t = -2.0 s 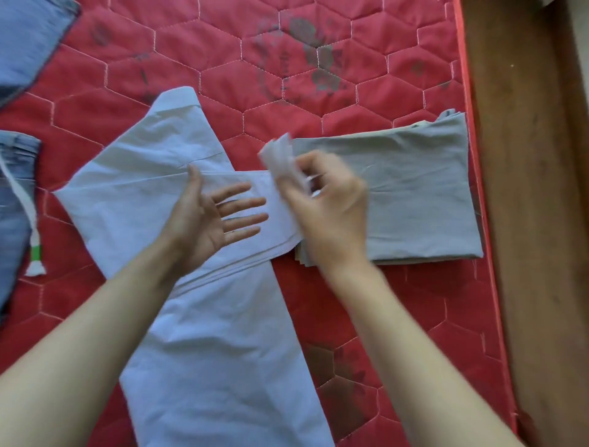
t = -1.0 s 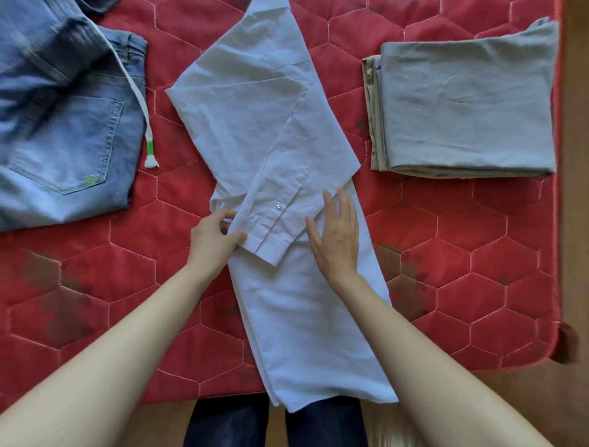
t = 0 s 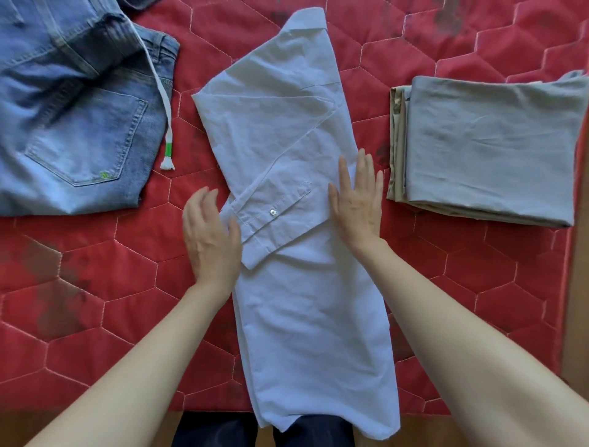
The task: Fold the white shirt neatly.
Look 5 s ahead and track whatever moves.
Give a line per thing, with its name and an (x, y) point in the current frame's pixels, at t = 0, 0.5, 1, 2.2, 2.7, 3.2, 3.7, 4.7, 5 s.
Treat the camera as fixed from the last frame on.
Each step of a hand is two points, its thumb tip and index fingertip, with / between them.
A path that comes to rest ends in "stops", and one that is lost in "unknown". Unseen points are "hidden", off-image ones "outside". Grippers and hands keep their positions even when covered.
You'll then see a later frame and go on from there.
white long-sleeved shirt: (294, 226) (299, 222) (301, 238) hidden hidden (282, 207) (286, 236) (292, 248) (279, 235)
left hand: (229, 220)/(215, 192) (282, 211)/(276, 181) (267, 328)/(263, 296) unknown
right hand: (336, 183)/(346, 158) (322, 155)/(330, 128) (353, 288)/(352, 259) unknown

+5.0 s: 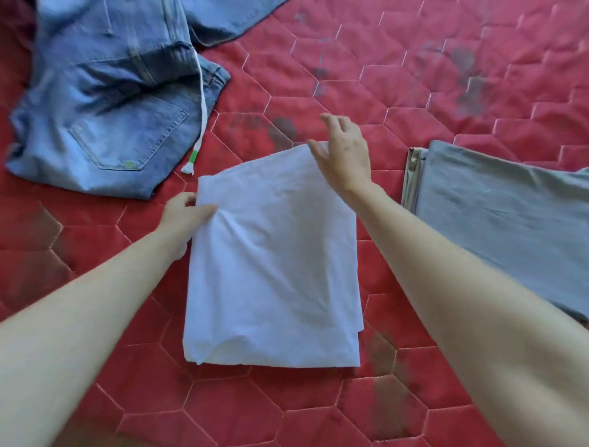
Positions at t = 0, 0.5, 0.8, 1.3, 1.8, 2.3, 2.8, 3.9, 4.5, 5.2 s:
white long-sleeved shirt: (274, 260) (272, 253) (269, 243) (266, 242) (268, 236) (266, 245) (269, 268) (255, 268) (251, 251) (254, 253)
left hand: (218, 208)/(211, 202) (226, 200)/(219, 200) (218, 193)/(211, 182) (254, 229)/(257, 203) (242, 272)/(242, 239) (263, 314)/(269, 279) (246, 368)/(240, 305) (203, 233)/(209, 213) (255, 260)/(258, 231) (224, 246)/(213, 216)
right hand: (312, 140)/(324, 114) (339, 194)/(344, 199) (339, 179)/(339, 187) (327, 193)/(343, 172) (291, 277)/(304, 251) (285, 302)/(297, 272) (312, 359)/(330, 316) (321, 219)/(321, 207) (300, 209)/(314, 188) (296, 246)/(322, 217)

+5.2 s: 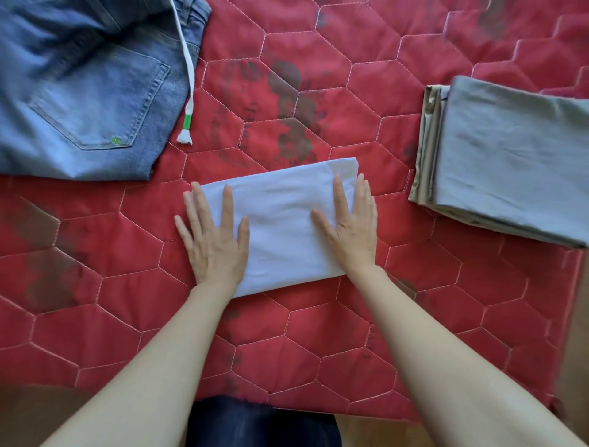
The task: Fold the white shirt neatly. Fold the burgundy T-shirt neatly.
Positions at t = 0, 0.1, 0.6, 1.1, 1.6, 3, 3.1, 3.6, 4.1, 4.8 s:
white long-sleeved shirt: (283, 228) (284, 228) (276, 232) (293, 199) outside (463, 302) (463, 303) (470, 303) stops
left hand: (242, 218)/(224, 188) (233, 226)/(212, 197) (227, 231)/(210, 199) (235, 193)/(225, 155) (561, 60)/outside (440, 292)/(438, 261) (443, 294)/(437, 263) (367, 251)/(359, 222) (67, 151)/(45, 115) outside
right hand: (315, 209)/(339, 176) (320, 217)/(340, 184) (318, 224)/(336, 191) (334, 201)/(357, 166) outside (482, 298)/(500, 273) (483, 298)/(503, 274) (437, 251)/(436, 226) (158, 129)/(170, 95) outside

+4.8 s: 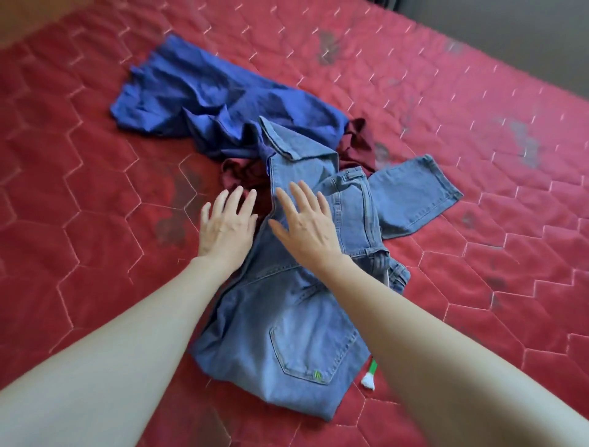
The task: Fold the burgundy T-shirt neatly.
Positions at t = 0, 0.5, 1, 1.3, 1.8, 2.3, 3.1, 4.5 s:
burgundy short-sleeved shirt: (248, 175) (248, 190) (242, 203) (262, 320) outside outside outside hidden
left hand: (251, 216)/(250, 190) (242, 224)/(243, 220) (226, 235)/(227, 229) (268, 370)/(271, 345) unknown
right hand: (271, 219)/(282, 189) (255, 227)/(259, 221) (247, 238)/(247, 232) (325, 337)/(320, 320) outside outside outside/(457, 445) unknown

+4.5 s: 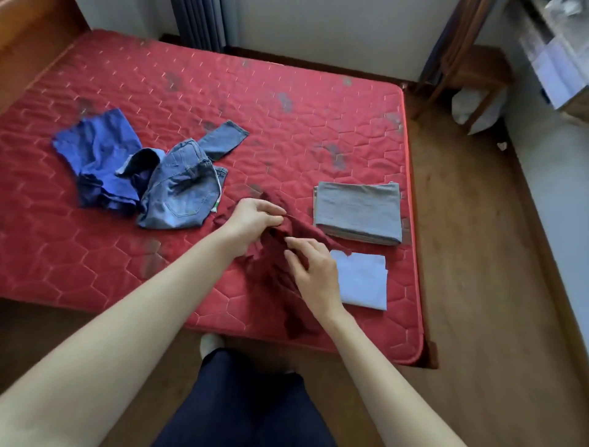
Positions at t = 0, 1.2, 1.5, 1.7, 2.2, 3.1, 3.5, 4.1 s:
burgundy short-sleeved shirt: (274, 267) (168, 105) (154, 69) (161, 68) (144, 115) (150, 132) (137, 127) (177, 117)
left hand: (279, 222)/(284, 216) outside outside outside (93, 3)/outside outside outside (183, 101)/(182, 102)
right hand: (288, 253)/(287, 241) (262, 12)/(257, 8) outside outside (245, 27)/(258, 24) (195, 21)/(175, 1) (150, 11)/outside outside

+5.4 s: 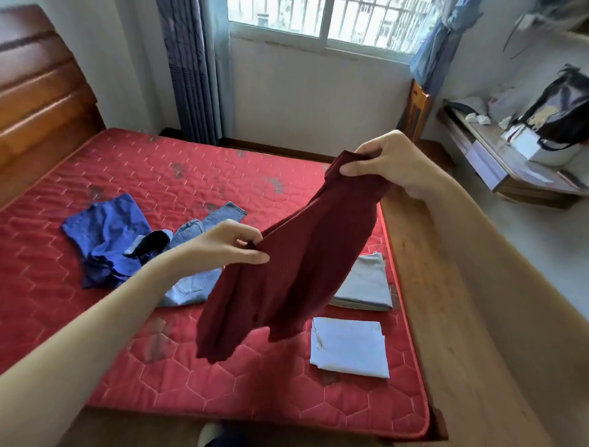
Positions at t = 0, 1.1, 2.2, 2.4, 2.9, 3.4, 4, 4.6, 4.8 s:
burgundy short-sleeved shirt: (299, 258) (262, 281) (267, 314) (268, 313) (265, 315) (266, 328) (267, 339) (266, 349) (265, 347)
left hand: (269, 261)/(250, 261) (239, 246)/(239, 245) (254, 376)/(246, 361) (253, 351)/(235, 344) (253, 374)/(250, 371) (244, 393)/(241, 390) (252, 391)/(250, 376) (265, 400)/(260, 378) (266, 399)/(260, 378)
right hand: (340, 172)/(346, 170) (270, 222)/(272, 220) (292, 368)/(296, 353) (290, 343)/(298, 327) (286, 358)/(295, 360) (291, 385)/(294, 382) (289, 400)/(296, 394) (314, 437)/(318, 439) (312, 421)/(315, 419)

